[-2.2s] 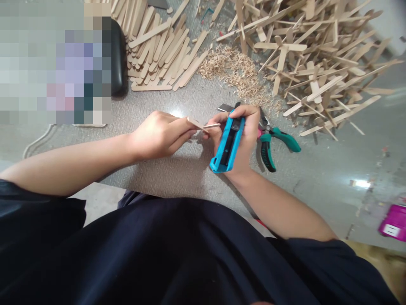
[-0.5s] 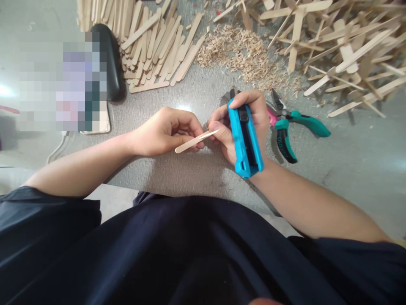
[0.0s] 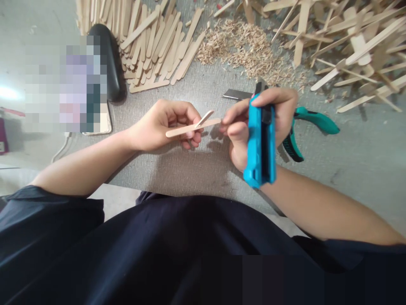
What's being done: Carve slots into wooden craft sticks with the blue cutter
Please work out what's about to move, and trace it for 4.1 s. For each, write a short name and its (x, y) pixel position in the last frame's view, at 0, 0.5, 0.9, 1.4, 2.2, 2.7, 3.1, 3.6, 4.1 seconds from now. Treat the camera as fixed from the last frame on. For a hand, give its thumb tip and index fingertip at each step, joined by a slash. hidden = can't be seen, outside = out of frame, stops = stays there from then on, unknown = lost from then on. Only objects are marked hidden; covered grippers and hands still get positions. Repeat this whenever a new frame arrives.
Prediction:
blue utility cutter: (261, 137) (251, 178) (233, 174) (227, 174) (232, 177) (233, 178) (231, 176) stops
left hand: (209, 142)/(193, 135) (205, 132)/(193, 128) (206, 134)/(192, 127) (206, 138)/(193, 128) (202, 133)/(197, 128) (203, 130)/(197, 126) (203, 131)/(198, 126) (202, 129)/(195, 126) (208, 131)/(196, 127)
right hand: (225, 135)/(248, 117) (209, 179)/(208, 149) (203, 161)/(205, 144) (201, 160)/(199, 154) (205, 161)/(201, 153) (207, 162)/(200, 151) (207, 158)/(200, 149) stops

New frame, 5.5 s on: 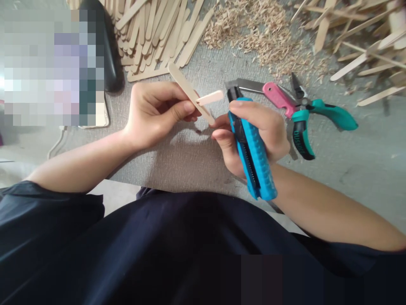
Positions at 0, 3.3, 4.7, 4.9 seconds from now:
slotted wooden craft stick: (192, 94) (188, 119) (191, 108) (195, 106)
wooden craft stick: (199, 102) (194, 115) (201, 106) (202, 108)
left hand: (208, 103)/(198, 112) (215, 113)/(191, 116) (188, 124)/(199, 116) (196, 109)/(211, 106)

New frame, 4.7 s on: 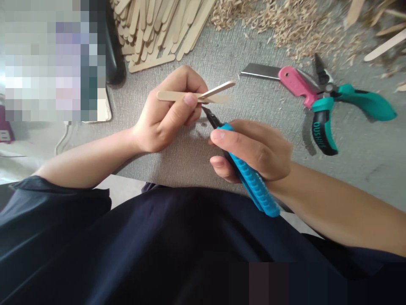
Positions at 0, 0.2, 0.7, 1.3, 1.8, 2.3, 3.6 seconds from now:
blue utility cutter: (245, 168) (251, 163) (257, 156) (277, 127) (286, 113) (258, 169) (240, 160)
slotted wooden craft stick: (195, 97) (200, 95) (202, 99) (207, 109) (210, 110) (206, 96) (200, 84)
wooden craft stick: (206, 94) (207, 97) (211, 99) (214, 107) (216, 107) (209, 90) (201, 81)
left hand: (191, 115)/(205, 107) (201, 98)/(217, 94) (214, 103)/(212, 94) (224, 111)/(210, 101) (218, 117)/(208, 117) (216, 106)/(195, 110) (207, 88)/(188, 102)
right hand: (212, 159)/(203, 142) (213, 151)/(211, 125) (222, 141)/(227, 106) (196, 142)/(202, 100) (233, 110)/(268, 51) (207, 138)/(205, 115) (213, 143)/(201, 134)

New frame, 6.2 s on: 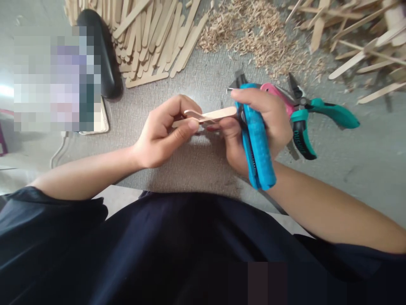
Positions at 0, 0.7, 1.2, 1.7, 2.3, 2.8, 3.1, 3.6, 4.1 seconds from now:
blue utility cutter: hidden (243, 134) (230, 132) (223, 125) (215, 117) (216, 117) (214, 118) (214, 120) (217, 120)
slotted wooden craft stick: (203, 118) (180, 101) (174, 96) (176, 93) (182, 102) (183, 104) stops
wooden craft stick: (202, 119) (196, 117) (196, 128) stops
left hand: (207, 122)/(192, 127) (186, 101)/(168, 128) (174, 96)/(173, 120) (179, 92)/(178, 117) (184, 105)/(180, 128) (183, 110)/(182, 129) (183, 108)/(185, 126) (183, 107)/(187, 129) (186, 105)/(189, 131)

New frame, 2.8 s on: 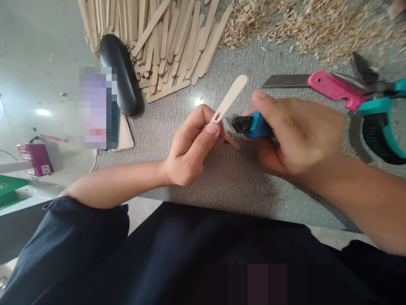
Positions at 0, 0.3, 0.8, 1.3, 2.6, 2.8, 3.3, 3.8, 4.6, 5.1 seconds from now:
blue utility cutter: (256, 125) (254, 127) (252, 128) (255, 127) (265, 134) (265, 139) (262, 139) (261, 134) (261, 136) (260, 142)
slotted wooden craft stick: (216, 118) (217, 118) (217, 117) (218, 117) (227, 125) (229, 131) (230, 132) (224, 125) (226, 125) (226, 133)
left hand: (220, 127)/(214, 143) (218, 124)/(215, 138) (219, 122)/(217, 141) (224, 121)/(222, 144) (237, 137)/(223, 158) (242, 150)/(219, 165) (248, 139)/(218, 163) (232, 135)/(219, 161) (239, 124)/(222, 156) (243, 140)/(214, 159)
right hand: (242, 135)/(257, 85) (239, 137)/(253, 89) (236, 136)/(249, 92) (243, 139)/(242, 92) (252, 148)/(244, 111) (251, 150)/(243, 118) (249, 148)/(244, 115) (244, 149)/(246, 108) (247, 146)/(241, 115) (249, 150)/(237, 125)

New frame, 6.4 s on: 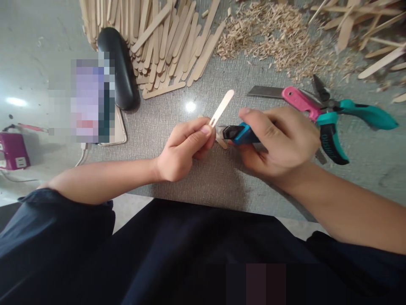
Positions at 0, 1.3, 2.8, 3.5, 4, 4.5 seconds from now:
blue utility cutter: (242, 134) (245, 134) (248, 134) (248, 143) (243, 139) (245, 134)
slotted wooden craft stick: (213, 123) (215, 127) (217, 125) (218, 132) (221, 129) (215, 121)
left hand: (218, 129)/(200, 151) (222, 135)/(202, 157) (226, 132)/(202, 153) (229, 146)/(202, 162) (228, 141)/(210, 158) (218, 131)/(208, 154)
right hand: (228, 136)/(233, 111) (235, 146)/(232, 109) (236, 146)/(231, 110) (236, 151)/(228, 122) (233, 151)/(225, 119) (235, 146)/(230, 113)

